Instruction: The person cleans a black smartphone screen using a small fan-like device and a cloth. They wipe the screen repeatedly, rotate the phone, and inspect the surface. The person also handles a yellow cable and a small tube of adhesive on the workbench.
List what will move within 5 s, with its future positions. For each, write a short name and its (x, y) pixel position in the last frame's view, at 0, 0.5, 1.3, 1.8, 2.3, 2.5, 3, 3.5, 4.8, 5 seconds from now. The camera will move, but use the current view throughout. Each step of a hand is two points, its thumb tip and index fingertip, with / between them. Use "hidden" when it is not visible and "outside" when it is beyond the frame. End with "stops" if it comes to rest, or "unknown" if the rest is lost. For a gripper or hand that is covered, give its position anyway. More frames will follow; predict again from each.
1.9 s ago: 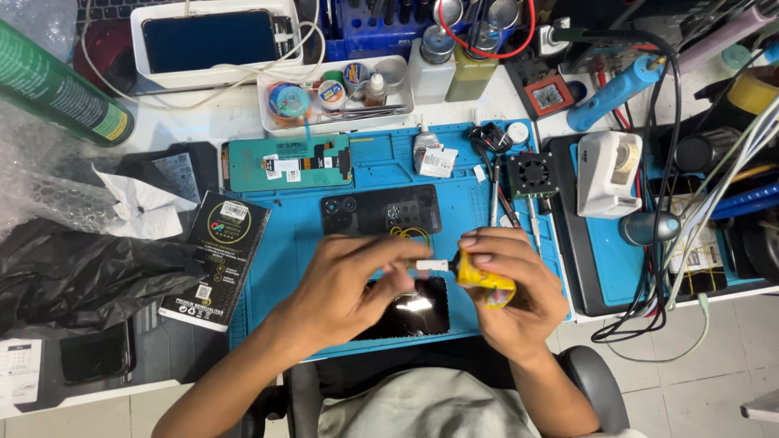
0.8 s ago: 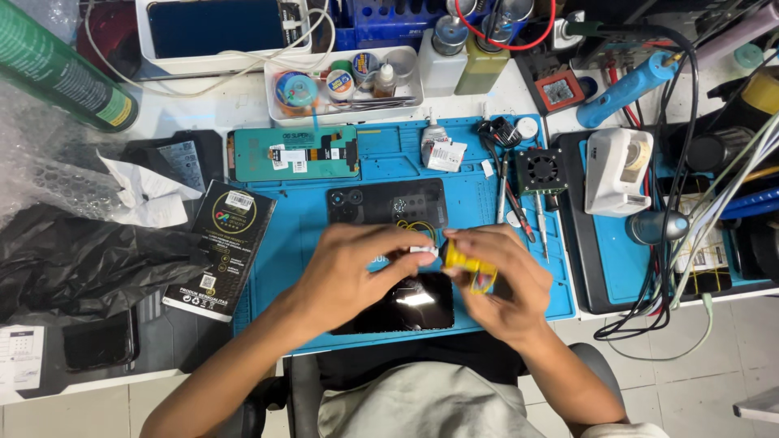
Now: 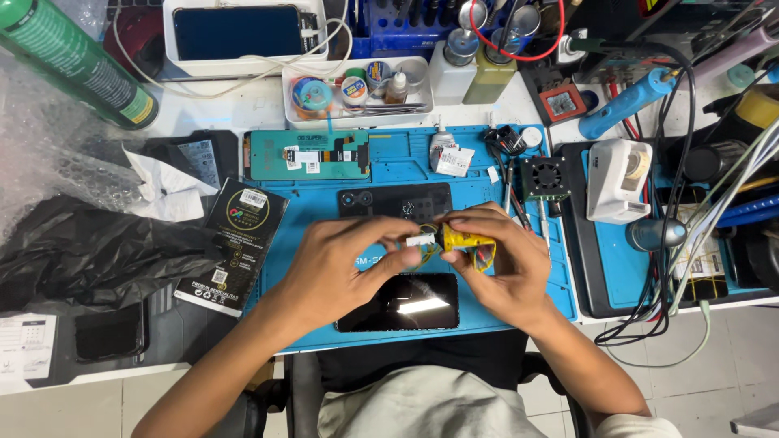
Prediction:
yellow adhesive tube: (464, 242) (473, 225) (473, 226) (454, 219) (407, 138) (417, 139) (409, 145) stops
black smartphone with glued edges: (399, 303) (399, 303) (399, 303) (399, 303) (399, 303) (399, 303) (399, 303) (407, 293) (288, 367) (273, 404)
left hand: (418, 260)/(412, 231) (429, 256)/(437, 239) (431, 273)/(435, 203) (404, 241)/(416, 220) (335, 344)/(326, 236) (332, 341)/(319, 244) (338, 333)/(324, 239) (356, 325)/(321, 234) (186, 330)/(222, 257) (175, 364)/(205, 290)
right hand: (443, 254)/(457, 224) (462, 245)/(455, 238) (458, 242)/(464, 211) (439, 243)/(436, 229) (396, 152)/(410, 119) (395, 173)/(417, 121) (462, 334)/(458, 235) (461, 332)/(465, 225) outside/(502, 314) (409, 416)/(496, 260)

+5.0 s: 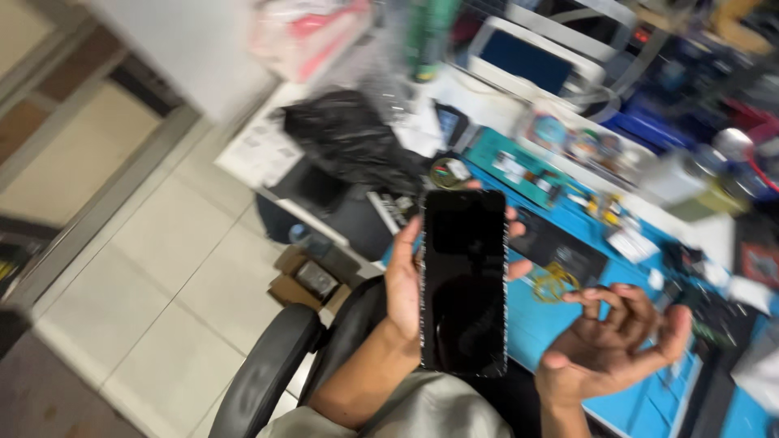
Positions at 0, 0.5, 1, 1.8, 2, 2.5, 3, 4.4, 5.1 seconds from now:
black smartphone with glued edges: (464, 282) (407, 311) (476, 327) (650, 354) (665, 342) (675, 325) (688, 325) (674, 340) (537, 237)
left hand: (420, 215)/(480, 184) (351, 254)/(399, 215) (434, 257)/(506, 230) (638, 283)/(713, 301) (643, 284)/(716, 299) (644, 268)/(709, 295) (648, 282)/(696, 303) (635, 295)/(686, 302) (513, 188)/(562, 183)
right hand: (550, 363)/(689, 313) (473, 298)/(536, 235) (583, 335)/(583, 244) (771, 408)/outside outside (729, 392)/outside (751, 339)/outside (722, 345)/outside (722, 327)/(776, 282)

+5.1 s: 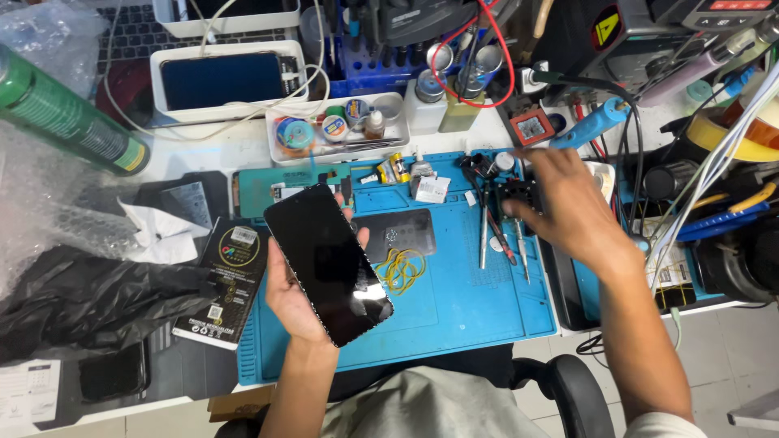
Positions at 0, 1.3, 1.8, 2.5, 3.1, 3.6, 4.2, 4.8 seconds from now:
black smartphone with glued edges: (329, 264) (376, 281) (375, 281) (294, 299) (282, 300) (287, 295) (305, 288) (395, 282)
small green and black fan device: (516, 195) (412, 290) (394, 283) (307, 281) (294, 288) (300, 281) (318, 271) (416, 289)
white charging cable: (307, 88) (307, 88) (307, 88) (269, 72) (286, 79) (291, 83) (303, 80) (303, 80)
left hand: (272, 239)/(312, 199) (326, 254)/(389, 228) (367, 280)/(394, 243) (275, 300)/(293, 241) (258, 303)/(288, 240) (264, 294)/(305, 258) (285, 277)/(325, 248) (379, 271)/(417, 247)
right hand: (507, 217)/(513, 157) (436, 321)/(409, 251) (422, 314)/(388, 230) (241, 78)/(223, 57) (246, 94)/(211, 39) (244, 96)/(197, 39) (229, 91)/(193, 33) (433, 327)/(373, 235)

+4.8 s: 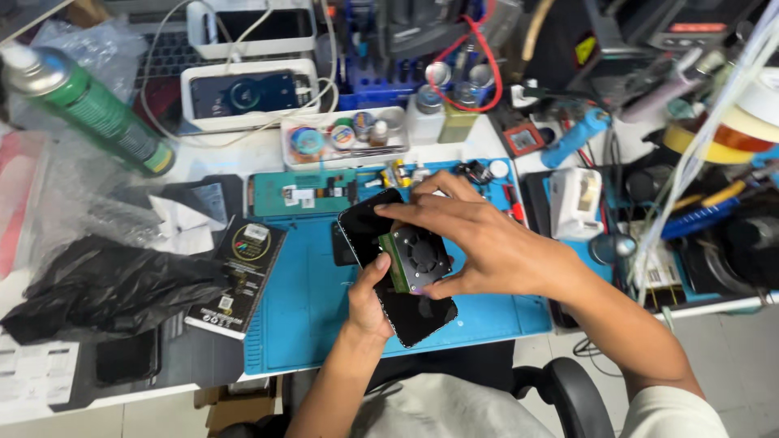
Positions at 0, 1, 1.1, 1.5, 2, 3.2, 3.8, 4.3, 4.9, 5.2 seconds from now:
black smartphone with glued edges: (397, 268) (427, 250) (425, 247) (424, 235) (423, 233) (437, 246) (418, 246) (378, 253) (320, 272) (305, 281)
small green and black fan device: (415, 255) (483, 255) (479, 272) (576, 168) (542, 192) (487, 214) (460, 250) (391, 246) (332, 266) (316, 271)
left hand: (382, 255)/(417, 237) (383, 214)/(446, 193) (383, 213)/(446, 192) (381, 206)/(447, 182) (378, 210)/(438, 187) (399, 222)/(439, 211) (383, 229)/(432, 215) (356, 260)/(394, 232) (291, 271)/(327, 222) (272, 274)/(314, 232)
right hand: (431, 296)/(378, 206) (488, 296)/(476, 217) (490, 303)/(473, 228) (546, 204)/(596, 117) (514, 223)/(556, 140) (479, 250)/(490, 180) (466, 285)/(458, 214) (407, 284)/(370, 202) (317, 108)/(309, 88) (304, 83)/(302, 72)

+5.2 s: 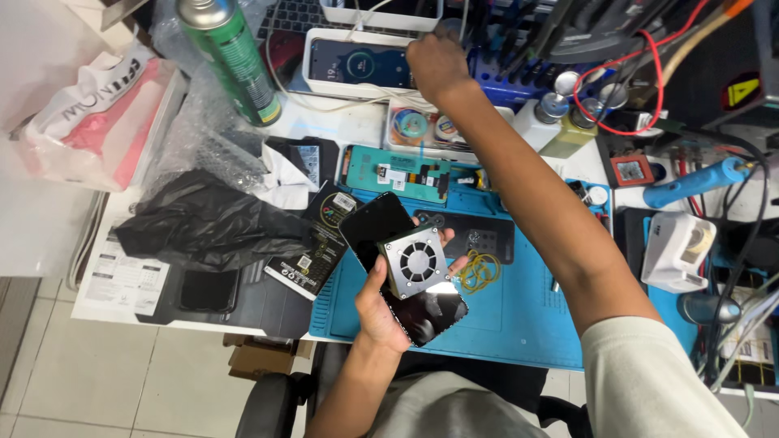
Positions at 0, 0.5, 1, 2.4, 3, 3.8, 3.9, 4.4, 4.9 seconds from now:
black smartphone with glued edges: (403, 269) (410, 264) (414, 260) (542, 286) (573, 294) (540, 266) (535, 263) (542, 269) (548, 274)
small green and black fan device: (415, 262) (421, 255) (426, 251) (643, 284) (668, 327) (631, 289) (617, 295) (616, 274) (639, 293)
white charging cable: (420, 88) (426, 81) (431, 81) (476, 77) stops
smartphone with dark blue screen: (359, 63) (364, 59) (365, 60) (398, 66) stops
left hand: (376, 255)/(418, 223) (384, 249)/(423, 222) (389, 243)/(428, 220) (489, 245)/(567, 257) (540, 251)/(594, 260) (508, 236)/(566, 243) (507, 237)/(564, 246) (516, 240)/(559, 249) (523, 242)/(571, 254)
right hand: (422, 71)/(423, 60) (420, 71)/(415, 50) (415, 65)/(415, 56) (630, 329)/(662, 253) (666, 361)/(687, 282) (624, 324)/(636, 250) (614, 324)/(624, 253) (605, 310)/(629, 243) (630, 325)/(647, 248)

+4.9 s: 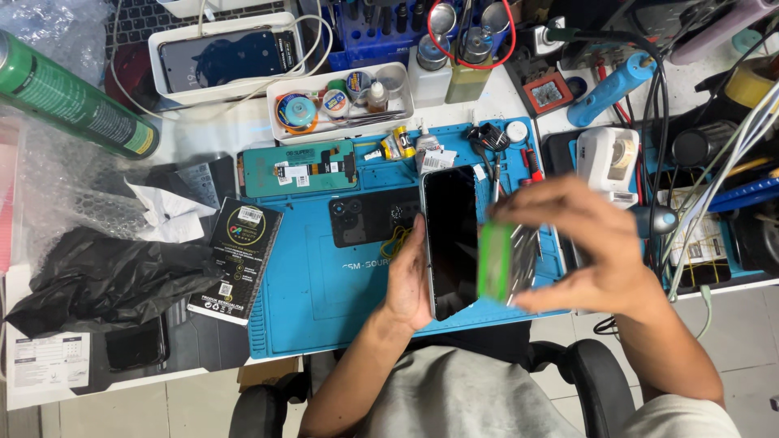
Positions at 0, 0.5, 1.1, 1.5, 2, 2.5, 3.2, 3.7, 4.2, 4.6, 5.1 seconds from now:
black smartphone with glued edges: (450, 243) (446, 240) (440, 234) stops
small green and black fan device: (506, 262) (490, 278) (507, 244) (554, 195) (501, 232) (489, 257) (482, 194) (482, 212) (472, 280) (446, 286) (440, 247)
left hand: (418, 217)/(470, 216) (409, 219)/(452, 212) (400, 210)/(455, 193) (391, 207)/(456, 187) (389, 212)/(439, 196) (392, 219)/(443, 201) (393, 222)/(468, 244) (394, 219)/(450, 208) (398, 222)/(445, 203) (396, 225)/(447, 211) (392, 221)/(439, 224)
right hand: (504, 297)/(506, 211) (500, 310)/(487, 234) (511, 283)/(502, 209) (546, 245)/(576, 151) (506, 272)/(509, 193) (500, 287)/(490, 213) (482, 241)/(491, 164) (486, 250)/(477, 183) (497, 310)/(459, 252) (469, 320)/(441, 254) (450, 278)/(446, 209)

